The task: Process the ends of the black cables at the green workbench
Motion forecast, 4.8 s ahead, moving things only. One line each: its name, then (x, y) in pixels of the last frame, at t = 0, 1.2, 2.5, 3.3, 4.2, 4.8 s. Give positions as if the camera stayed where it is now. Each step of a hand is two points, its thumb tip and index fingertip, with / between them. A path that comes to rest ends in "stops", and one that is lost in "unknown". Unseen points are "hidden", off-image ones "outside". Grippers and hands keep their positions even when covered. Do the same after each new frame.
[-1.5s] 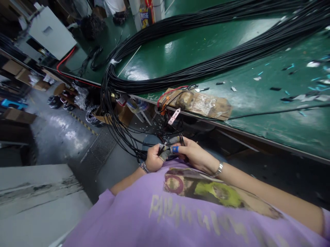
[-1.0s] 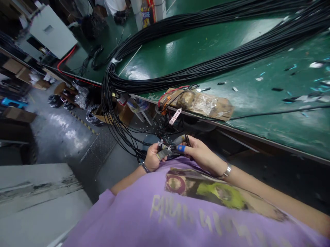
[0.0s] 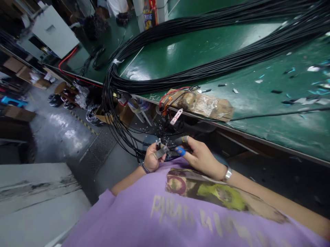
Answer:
right hand: (178, 148)/(176, 147) (179, 150)/(169, 146) (175, 146)/(174, 141) (175, 146)/(173, 142) (176, 142)/(178, 139) (174, 141)/(175, 139)

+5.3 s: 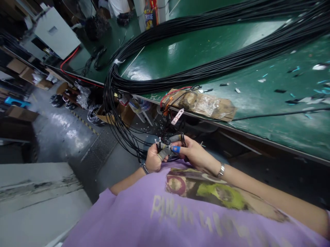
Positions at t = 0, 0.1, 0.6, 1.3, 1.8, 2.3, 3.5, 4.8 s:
bunch of black cable ends: (161, 145) (162, 145) (164, 143) (161, 140) (164, 142) (171, 145) (162, 145) (166, 149)
left hand: (171, 148)/(166, 150) (172, 149)/(166, 150) (170, 145)/(167, 147) (170, 143)/(165, 149) (174, 146)/(169, 153) (175, 157)/(171, 154) (168, 157)/(167, 154) (174, 167)/(169, 161)
right hand: (170, 148)/(173, 142) (170, 149)/(173, 142) (177, 145)/(179, 137) (184, 149)/(176, 136) (182, 148)/(172, 139) (185, 148)/(181, 143) (173, 156)/(170, 153) (169, 160)/(179, 162)

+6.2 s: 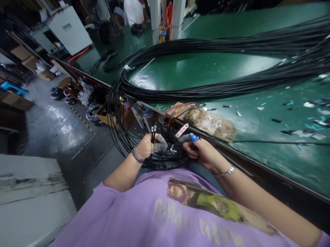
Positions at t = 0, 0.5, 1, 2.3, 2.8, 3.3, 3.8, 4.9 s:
bunch of black cable ends: (154, 137) (158, 128) (163, 130) (154, 134) (160, 131) (160, 131) (164, 151) (162, 148)
left hand: (169, 149)/(165, 146) (171, 135)/(166, 136) (174, 137)/(169, 137) (168, 143)/(164, 142) (172, 139)/(168, 138) (172, 141)/(167, 139) (174, 157)/(168, 160) (173, 155)/(167, 157)
right hand: (186, 135)/(187, 147) (185, 125)/(184, 135) (184, 125)/(183, 134) (186, 125)/(182, 136) (185, 123)/(179, 133) (188, 124)/(180, 136) (172, 156)/(177, 155) (178, 158)/(177, 154)

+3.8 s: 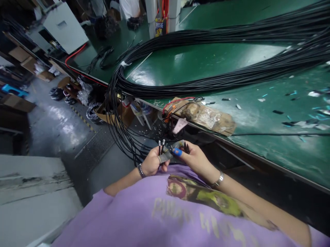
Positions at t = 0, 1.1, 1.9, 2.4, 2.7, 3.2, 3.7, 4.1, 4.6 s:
bunch of black cable ends: (162, 148) (160, 144) (169, 150) (168, 150) (169, 151) (161, 146) (162, 150) stops
left hand: (172, 153)/(167, 156) (171, 150)/(166, 153) (167, 153)/(167, 153) (165, 154)/(166, 152) (170, 154)/(166, 154) (170, 154)/(164, 154) (175, 159)/(166, 162) (173, 155)/(167, 160) (174, 159)/(165, 164)
right hand: (170, 151)/(175, 150) (177, 154)/(176, 150) (177, 155)/(174, 160) (173, 155)/(170, 159) (173, 154)/(173, 162) (174, 155)/(176, 165) (172, 154)/(179, 157) (172, 158)/(179, 162) (174, 155)/(177, 158)

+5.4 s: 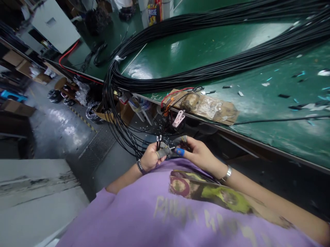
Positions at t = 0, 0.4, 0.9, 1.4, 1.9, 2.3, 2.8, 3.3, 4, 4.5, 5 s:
bunch of black cable ends: (160, 143) (163, 146) (158, 141) (160, 142) (170, 147) (158, 139) (161, 141) (169, 146) (162, 144) stops
left hand: (172, 148)/(165, 153) (177, 159)/(168, 160) (172, 146)/(165, 151) (171, 147)/(165, 152) (165, 153)/(167, 152) (168, 147)/(162, 149) (172, 152)/(166, 152) (175, 150)/(170, 152) stops
right hand: (174, 150)/(176, 149) (174, 151)/(179, 156) (183, 138)/(188, 141) (172, 146)/(173, 146) (173, 145)/(178, 150) (175, 148)/(174, 143) (171, 149)/(172, 150) (173, 143)/(179, 149) (178, 145)/(177, 151) stops

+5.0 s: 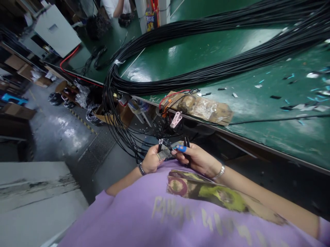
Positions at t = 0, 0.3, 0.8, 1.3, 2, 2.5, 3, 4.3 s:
left hand: (175, 151)/(169, 153) (179, 156)/(170, 156) (171, 145)/(167, 151) (171, 146)/(167, 152) (172, 146)/(166, 149) (172, 147)/(167, 151) (169, 148)/(165, 151) (167, 142)/(160, 153)
right hand: (176, 147)/(174, 152) (175, 151)/(173, 149) (180, 147)/(176, 145) (181, 152)/(178, 157) (180, 152)/(176, 156) (181, 153)/(178, 157) (180, 154)/(177, 157) (176, 152)/(177, 157)

